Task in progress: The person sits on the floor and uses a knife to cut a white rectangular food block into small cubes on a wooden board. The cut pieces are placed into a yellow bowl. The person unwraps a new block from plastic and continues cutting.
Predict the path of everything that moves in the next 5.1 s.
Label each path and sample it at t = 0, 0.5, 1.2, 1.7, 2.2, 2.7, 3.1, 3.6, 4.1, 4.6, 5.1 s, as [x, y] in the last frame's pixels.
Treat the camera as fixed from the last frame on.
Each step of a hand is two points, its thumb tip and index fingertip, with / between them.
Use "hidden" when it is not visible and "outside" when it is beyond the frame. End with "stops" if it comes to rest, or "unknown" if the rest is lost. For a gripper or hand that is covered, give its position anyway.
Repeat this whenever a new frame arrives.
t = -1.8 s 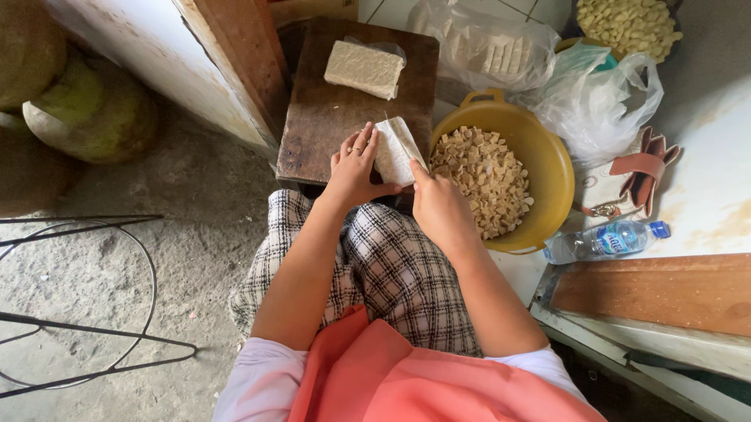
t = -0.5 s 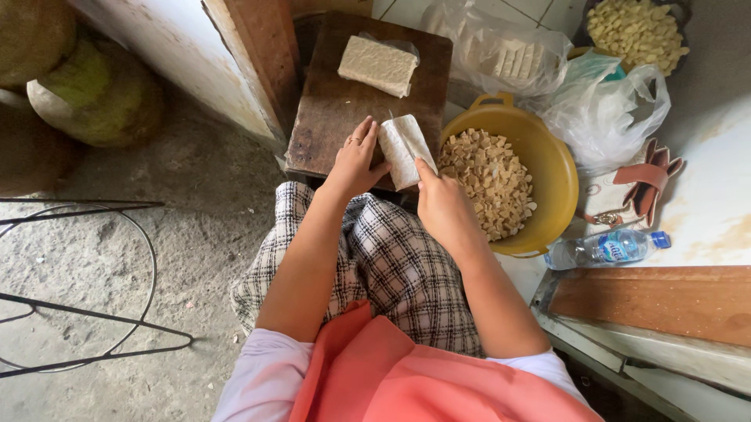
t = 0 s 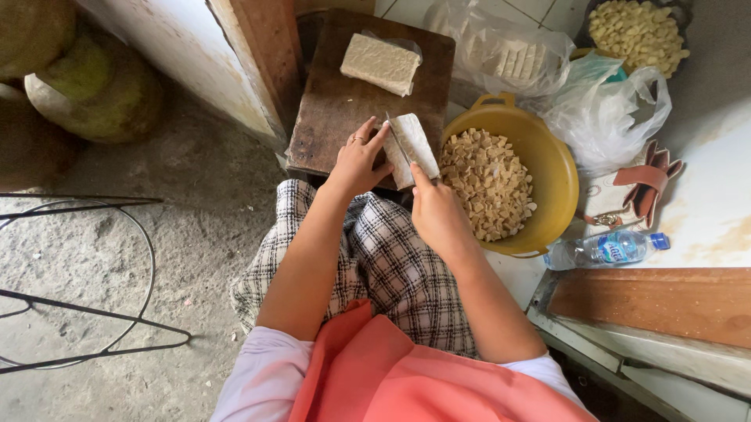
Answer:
kitchen knife: [406, 156] [431, 152] [428, 149] [426, 147] [433, 162] [431, 162] [427, 152] [424, 151] [421, 153] [431, 172] [428, 174]
left hand: [390, 169]/[386, 124] [409, 167]/[392, 117] [411, 154]/[404, 116] [412, 154]/[403, 116] [412, 152]/[404, 115] [412, 151]/[403, 112] [400, 144]/[397, 111] stops
right hand: [414, 190]/[413, 164] [439, 176]/[448, 179] [436, 175]/[451, 181] [443, 170]/[447, 174] [453, 201]/[457, 201] [438, 193]/[449, 196] [435, 179]/[450, 184] [433, 180]/[445, 185] [438, 186]/[441, 183] [453, 202]/[457, 202] [439, 199]/[445, 198]

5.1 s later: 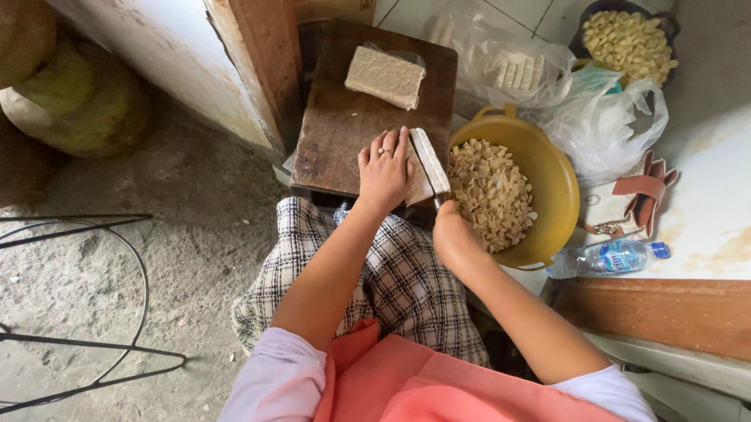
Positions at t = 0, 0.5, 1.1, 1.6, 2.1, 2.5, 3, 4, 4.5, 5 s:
kitchen knife: [433, 191] [431, 176] [425, 171] [421, 173] [433, 190] [427, 196] [425, 172] [411, 171] [427, 192] [424, 198]
left hand: [410, 161]/[402, 128] [394, 159]/[400, 131] [401, 166]/[402, 134] [412, 199]/[399, 138] [416, 206]/[398, 135] [415, 207]/[399, 136] [412, 190]/[396, 134] stops
right hand: [444, 217]/[450, 216] [441, 205]/[456, 203] [442, 211]/[449, 205] [438, 206]/[441, 200] [457, 230]/[459, 223] [441, 221]/[445, 220] [435, 201]/[449, 199] [429, 208]/[433, 200] [454, 237]/[457, 230] [438, 227]/[443, 223]

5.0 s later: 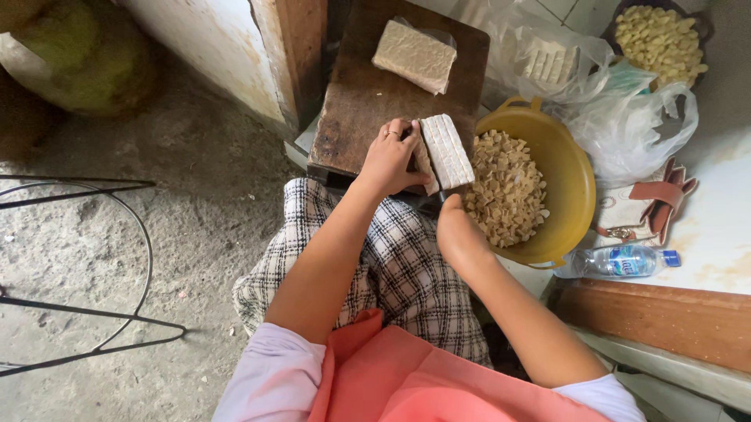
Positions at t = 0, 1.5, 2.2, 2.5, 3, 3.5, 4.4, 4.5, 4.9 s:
kitchen knife: [439, 186] [500, 152] [526, 175] [528, 183] [497, 180] [463, 179] [448, 192] stops
white tempeh block: [442, 154] [437, 138] [422, 137] [420, 147] [422, 152] [423, 150] [408, 162] stops
left hand: [426, 183]/[415, 122] [441, 180]/[434, 129] [421, 161]/[421, 122] [422, 167]/[416, 124] [426, 176]/[429, 131] [421, 170]/[423, 134] [425, 173]/[433, 150] stops
right hand: [451, 217]/[457, 214] [464, 200]/[473, 198] [486, 223]/[494, 221] [491, 230]/[499, 228] [474, 231]/[480, 231] [467, 226]/[461, 231] [447, 234]/[455, 234] [447, 234]/[457, 235] [448, 229]/[458, 227]

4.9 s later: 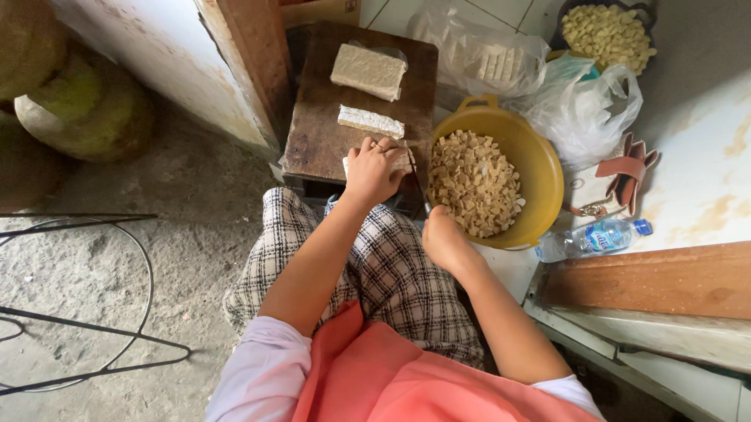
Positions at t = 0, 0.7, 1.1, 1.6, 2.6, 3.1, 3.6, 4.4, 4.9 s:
white tempeh block: [381, 162] [383, 162] [381, 163] [381, 161] [379, 159] [379, 161] [376, 161] [386, 162] [397, 159]
left hand: [400, 174]/[404, 149] [399, 172]/[402, 150] [401, 173]/[404, 149] [398, 174]/[402, 148] [394, 173]/[396, 152] [390, 175]/[397, 150] [392, 175]/[394, 154] [383, 180]/[390, 147] [404, 173]/[410, 147]

